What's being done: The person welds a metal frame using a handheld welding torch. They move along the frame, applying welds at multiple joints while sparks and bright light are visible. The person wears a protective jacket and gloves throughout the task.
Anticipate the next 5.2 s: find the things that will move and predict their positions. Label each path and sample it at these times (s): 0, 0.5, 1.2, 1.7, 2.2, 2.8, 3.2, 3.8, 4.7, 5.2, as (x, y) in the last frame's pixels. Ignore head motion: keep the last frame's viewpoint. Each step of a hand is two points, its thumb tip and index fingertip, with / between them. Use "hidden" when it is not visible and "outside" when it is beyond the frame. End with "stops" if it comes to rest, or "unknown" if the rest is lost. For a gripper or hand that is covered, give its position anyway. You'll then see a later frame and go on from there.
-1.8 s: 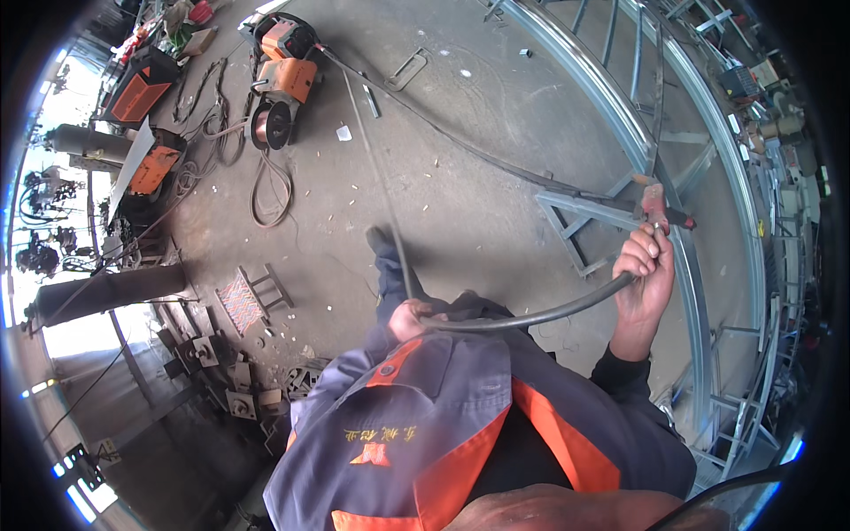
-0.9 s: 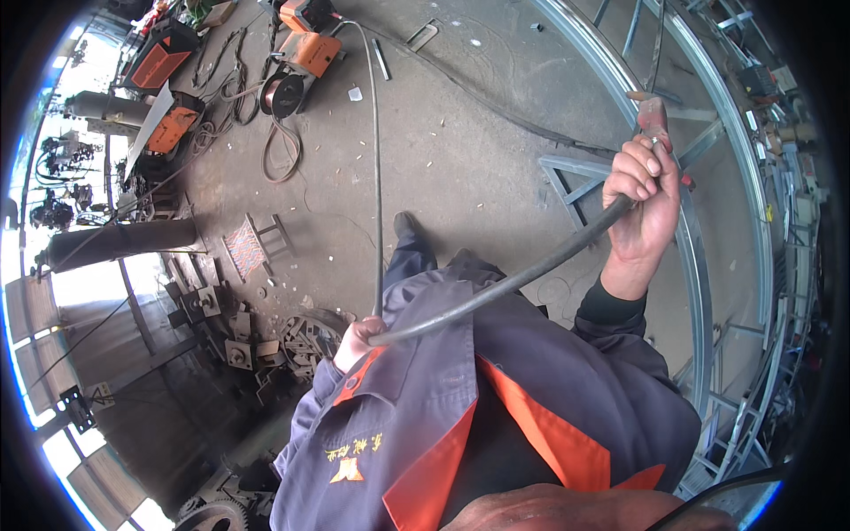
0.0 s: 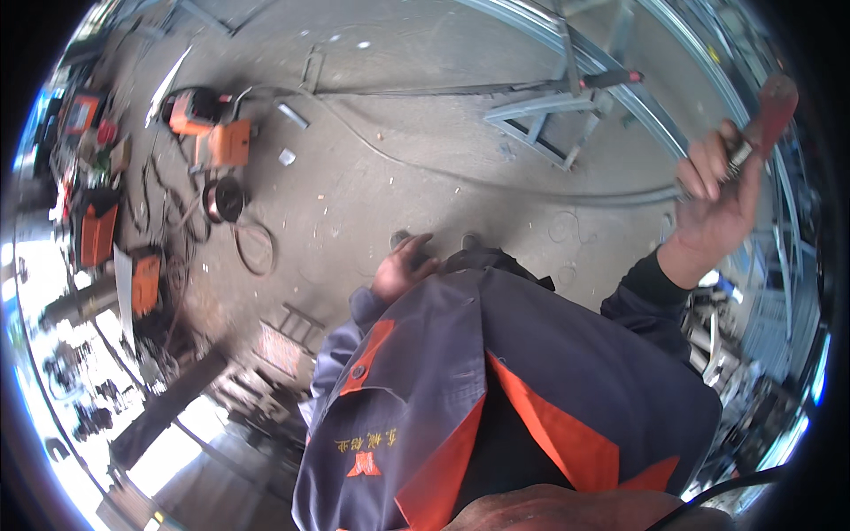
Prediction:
red-handled welding torch with cable: (770, 114) (687, 97) (527, 54) (502, 52) (478, 7) outside outside (415, 1) (500, 42) (519, 32)
left hand: (436, 262)/(427, 234) (362, 242)/(364, 227) (393, 47)/(401, 42) (430, 13)/(440, 9) (362, 12)/(369, 18) (331, 26)/(335, 31) outside outside outside (520, 27)/(534, 27)
right hand: (758, 164)/(732, 122) (677, 112)/(653, 94) (516, 53)/(529, 64) (500, 53)/(482, 59) (472, 7)/(465, 19) outside outside outside/(416, 14) (497, 41)/(481, 41) (520, 35)/(494, 28)

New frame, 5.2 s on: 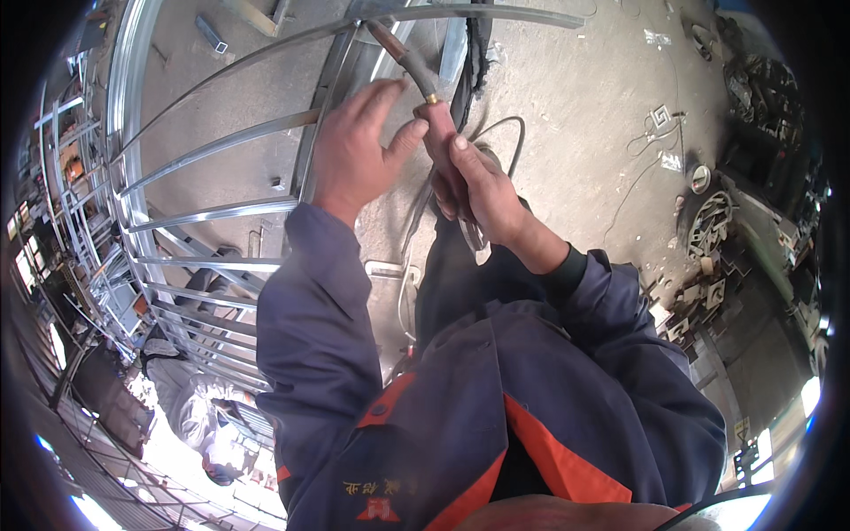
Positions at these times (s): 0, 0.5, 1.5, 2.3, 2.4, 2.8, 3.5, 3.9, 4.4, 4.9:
red-handled welding torch with cable: (437, 123) (417, 125) (405, 138) (407, 129) (407, 128) (408, 128) (402, 129) stops
left hand: (428, 125)/(404, 86) (408, 129)/(389, 91) (379, 154)/(364, 131) (403, 134)/(371, 85) (403, 135)/(369, 85) (403, 136)/(368, 85) (398, 137)/(366, 86) stops
right hand: (458, 130)/(433, 169) (435, 132)/(401, 160) (407, 162)/(423, 132) (414, 144)/(391, 141) (419, 144)/(393, 140) (420, 144)/(397, 139) (415, 146)/(390, 143) (416, 144)/(390, 143) (415, 144)/(391, 139) (411, 144)/(391, 136)

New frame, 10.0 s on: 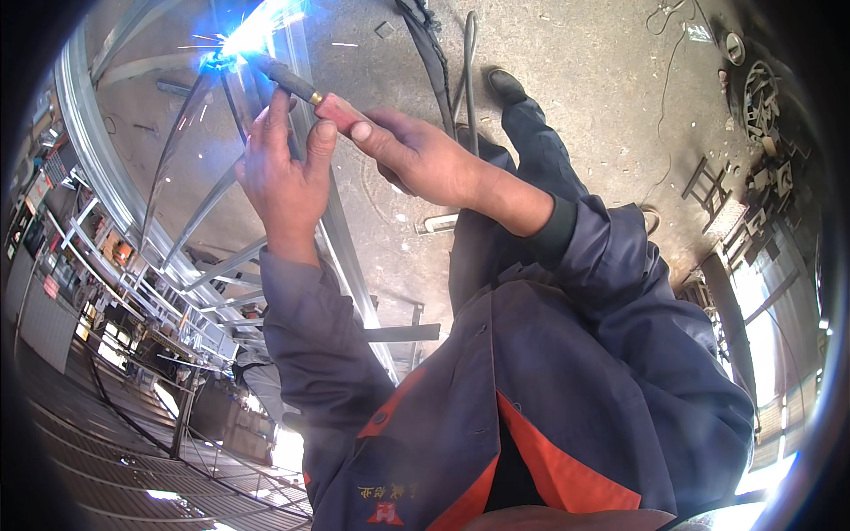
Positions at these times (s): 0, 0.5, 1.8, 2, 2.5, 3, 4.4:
red-handled welding torch with cable: (336, 112) (336, 111) (419, 311) (406, 332) (393, 324) stops
left hand: (336, 125)/(281, 94) (336, 123)/(279, 93) (415, 329)/(396, 319) (405, 337)/(395, 333) (384, 331)/(381, 323) (385, 329)/(385, 319) (389, 325)/(388, 317)
right hand: (351, 130)/(358, 128) (351, 129)/(359, 120) (428, 327)/(424, 293) (409, 341)/(426, 320) (393, 327)/(417, 326) stops

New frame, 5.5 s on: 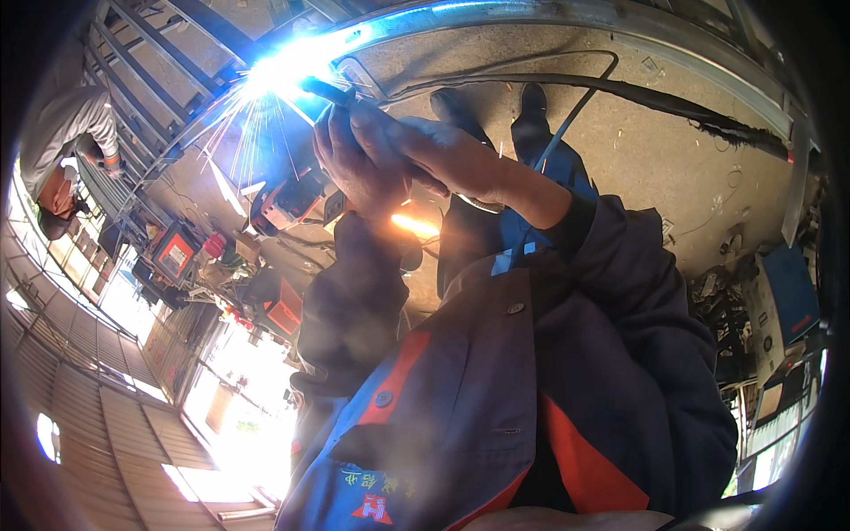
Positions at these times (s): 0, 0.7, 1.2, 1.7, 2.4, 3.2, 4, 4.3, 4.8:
right hand: (389, 130)/(376, 154) (390, 129)/(378, 154) (389, 123)/(386, 158) stops

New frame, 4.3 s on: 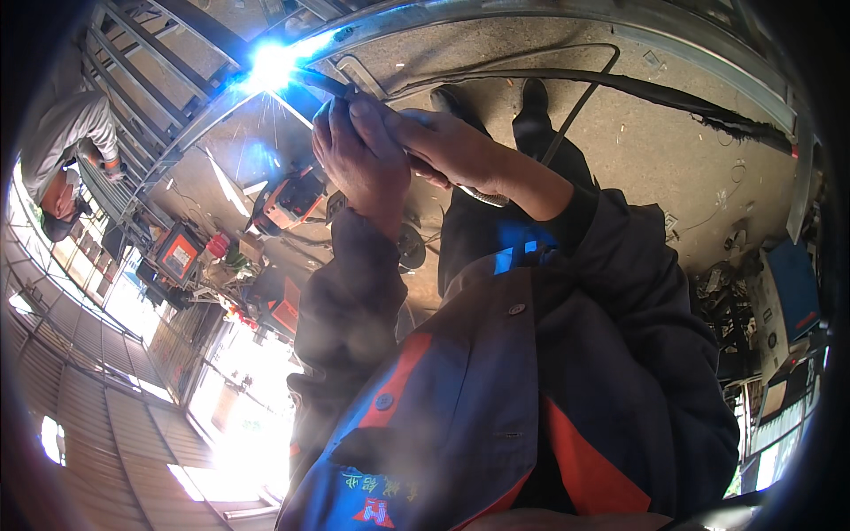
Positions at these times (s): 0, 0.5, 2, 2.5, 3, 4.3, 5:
red-handled welding torch with cable: (376, 110) (378, 109) (706, 303) hidden hidden outside outside
left hand: (363, 103)/(352, 93) (358, 106)/(355, 96) (377, 94)/(380, 89) (387, 88)/(386, 77) (395, 103)/(383, 89) outside outside/(335, 16)
right hand: (386, 122)/(384, 152) (390, 124)/(386, 154) (675, 396)/(637, 254) unknown

